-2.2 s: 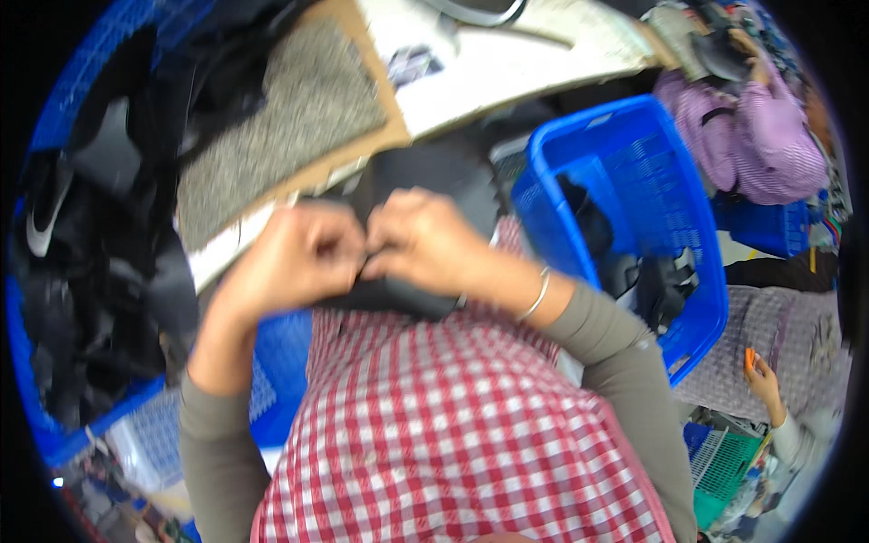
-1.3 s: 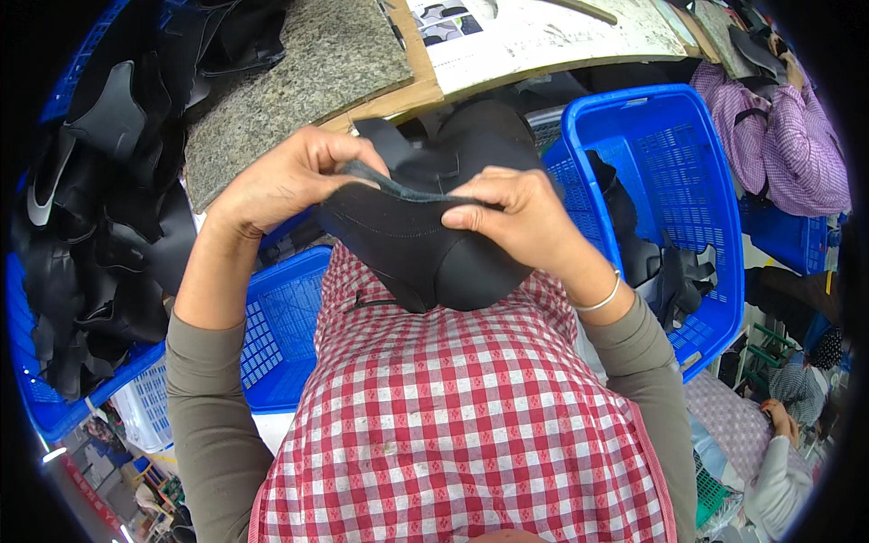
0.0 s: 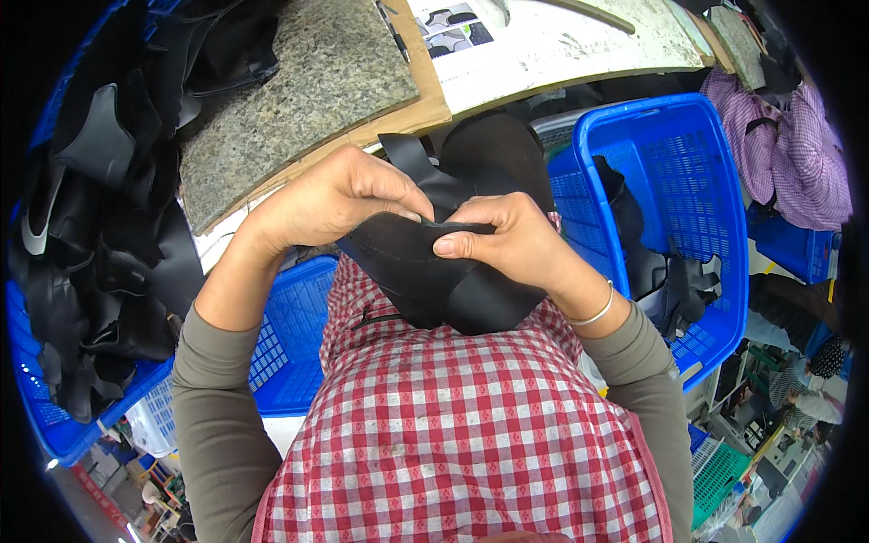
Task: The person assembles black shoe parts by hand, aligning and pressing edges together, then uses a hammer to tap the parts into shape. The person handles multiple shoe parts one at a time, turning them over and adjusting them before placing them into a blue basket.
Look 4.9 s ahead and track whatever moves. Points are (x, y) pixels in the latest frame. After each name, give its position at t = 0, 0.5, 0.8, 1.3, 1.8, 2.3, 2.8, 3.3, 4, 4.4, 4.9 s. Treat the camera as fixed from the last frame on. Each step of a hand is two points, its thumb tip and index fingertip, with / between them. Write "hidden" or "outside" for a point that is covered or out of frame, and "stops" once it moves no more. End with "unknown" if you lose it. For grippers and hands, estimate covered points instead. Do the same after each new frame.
black leather shoe upper: (432, 258) (435, 259) (432, 262) (436, 265) (425, 267) (443, 274) (443, 267) (439, 272) (451, 259) (445, 261) (441, 269)
left hand: (408, 218)/(427, 213) (417, 211)/(425, 203) (419, 224)/(432, 217) (409, 245)/(400, 195) (408, 245)/(391, 220) (423, 222)/(406, 205) (424, 212)/(419, 214) (435, 222)/(399, 206) (426, 224)/(407, 215) (430, 229)/(404, 193) (430, 220)/(407, 207)
right hand: (435, 251)/(436, 238) (450, 255)/(449, 234) (438, 261)/(443, 238) (440, 249)/(445, 221) (426, 250)/(438, 218) (436, 233)/(438, 210) (432, 232)/(442, 226) (429, 207)/(445, 200) (435, 185)/(435, 184) (443, 200)/(431, 197) (444, 209)/(440, 199)

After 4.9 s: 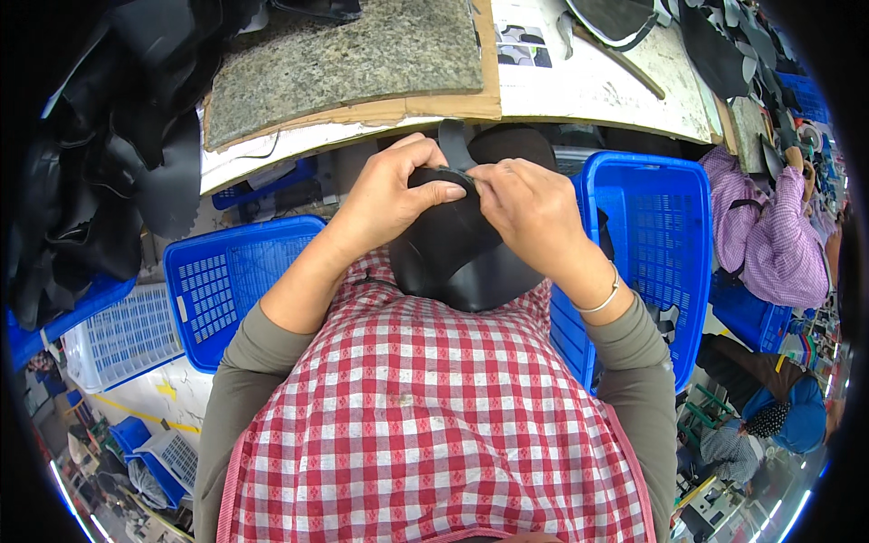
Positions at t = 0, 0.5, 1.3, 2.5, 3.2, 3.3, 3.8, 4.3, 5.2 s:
black leather shoe upper: (459, 238) (460, 231) (439, 215) (437, 177) (434, 192) (431, 191) (430, 189) (436, 203) (427, 166)
left hand: (458, 193)/(440, 176) (431, 183)/(423, 184) (298, 109)/(350, 80) (380, 189)/(396, 163) (405, 212)/(430, 179) (407, 222)/(421, 188) (417, 220)/(414, 204) (427, 213)/(422, 204) (467, 190)/(470, 174)
right hand: (481, 185)/(482, 175) (450, 186)/(462, 187) (530, 226)/(519, 188) (503, 202)/(495, 178) (511, 251)/(512, 225) (522, 245)/(518, 228) (520, 225)/(512, 206) (488, 258)/(482, 207) (482, 174)/(485, 170)

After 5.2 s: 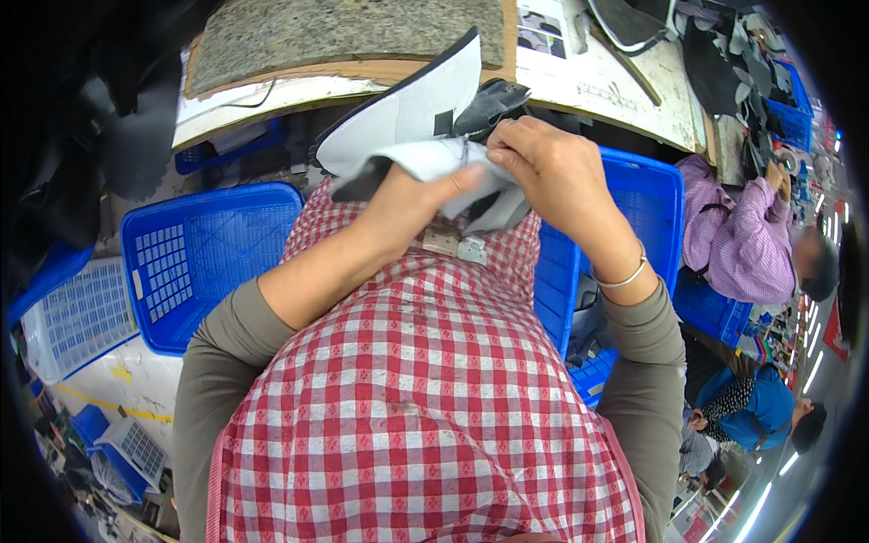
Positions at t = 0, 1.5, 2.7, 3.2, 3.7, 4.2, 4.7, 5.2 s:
black leather shoe upper: (437, 138) (464, 184) (494, 158) (470, 146) (453, 170) (448, 177) (481, 173) (475, 177)
left hand: (483, 169)/(479, 152) (437, 228)/(450, 204) (462, 203)/(520, 181) (447, 111)/(477, 70) (387, 164)/(400, 145) (407, 246)/(422, 210) (484, 173)/(472, 151) (465, 177)/(465, 158)
right hand: (496, 155)/(500, 151) (510, 249)/(515, 233) (516, 222)/(515, 214) (459, 183)/(465, 182) (432, 149)/(416, 146) (452, 176)/(462, 160) (502, 162)/(508, 154) (510, 169)/(513, 157)

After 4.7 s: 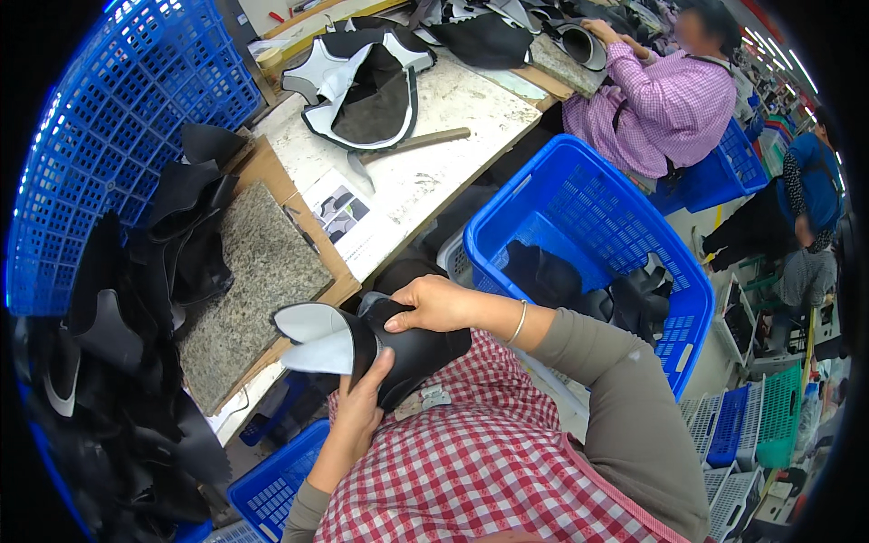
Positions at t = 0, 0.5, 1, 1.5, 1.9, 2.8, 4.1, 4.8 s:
black leather shoe upper: (391, 346) (392, 350) (384, 367) (389, 379) (393, 386) (395, 388) (398, 384) (391, 375)
left hand: (384, 351)/(379, 333) (391, 352)/(383, 339) (382, 406)/(380, 391) (377, 408)/(375, 405) (357, 369)/(364, 359) (370, 376)/(374, 364) (378, 370)/(380, 358) (380, 373)/(382, 364)
right hand: (393, 330)/(401, 313) (397, 333)/(402, 315) (394, 352)/(399, 333) (387, 377)/(381, 359) (386, 384)/(383, 366) (393, 376)/(388, 366) (398, 360)/(398, 343) (403, 343)/(397, 299)

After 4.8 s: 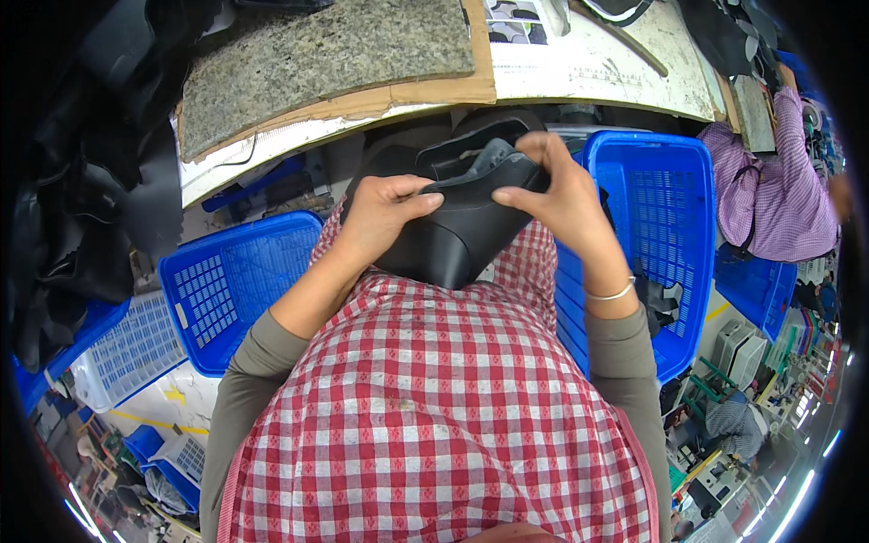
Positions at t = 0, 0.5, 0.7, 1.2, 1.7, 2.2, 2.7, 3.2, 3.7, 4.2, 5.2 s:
black leather shoe upper: (455, 214) (457, 218) (457, 216) (457, 209) (450, 214) (456, 218) (464, 221) (465, 217) (466, 217) (459, 221) (453, 34)
left hand: (442, 203)/(447, 195) (470, 212)/(475, 204) (474, 213)/(476, 204) (470, 181)/(467, 189) (463, 223)/(464, 212) (465, 212)/(464, 200) (476, 212)/(487, 180) (471, 213)/(480, 187) (485, 202)/(491, 195) (451, 225)/(450, 212) (449, 19)/(423, 15)
right hand: (497, 191)/(522, 144) (495, 206)/(506, 171) (493, 207)/(504, 174) (494, 204)/(511, 176) (489, 206)/(499, 172) (490, 203)/(512, 165) (518, 201)/(529, 189) (512, 195)/(523, 190) (514, 195)/(525, 162) (496, 211)/(504, 206) outside

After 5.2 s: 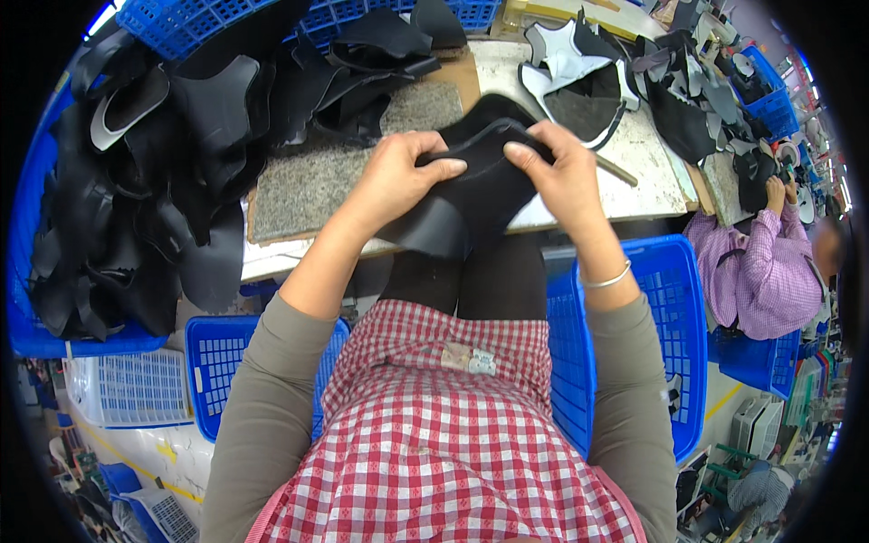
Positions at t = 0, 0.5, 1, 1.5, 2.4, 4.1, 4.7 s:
black leather shoe upper: (464, 183) (453, 187) (444, 193) (432, 177) (424, 179) (501, 243) (484, 307)
left hand: (462, 172)/(445, 167) (464, 166)/(466, 164) (461, 172)/(464, 163) (464, 146)/(463, 147) (445, 147)/(449, 148) (522, 189)/(531, 170) (490, 262)/(488, 263)
right hand: (509, 145)/(524, 142) (486, 180)/(505, 160) (485, 201)/(499, 180) (476, 170)/(477, 149) (454, 167)/(469, 155) (538, 201)/(546, 191) (507, 280)/(510, 253)

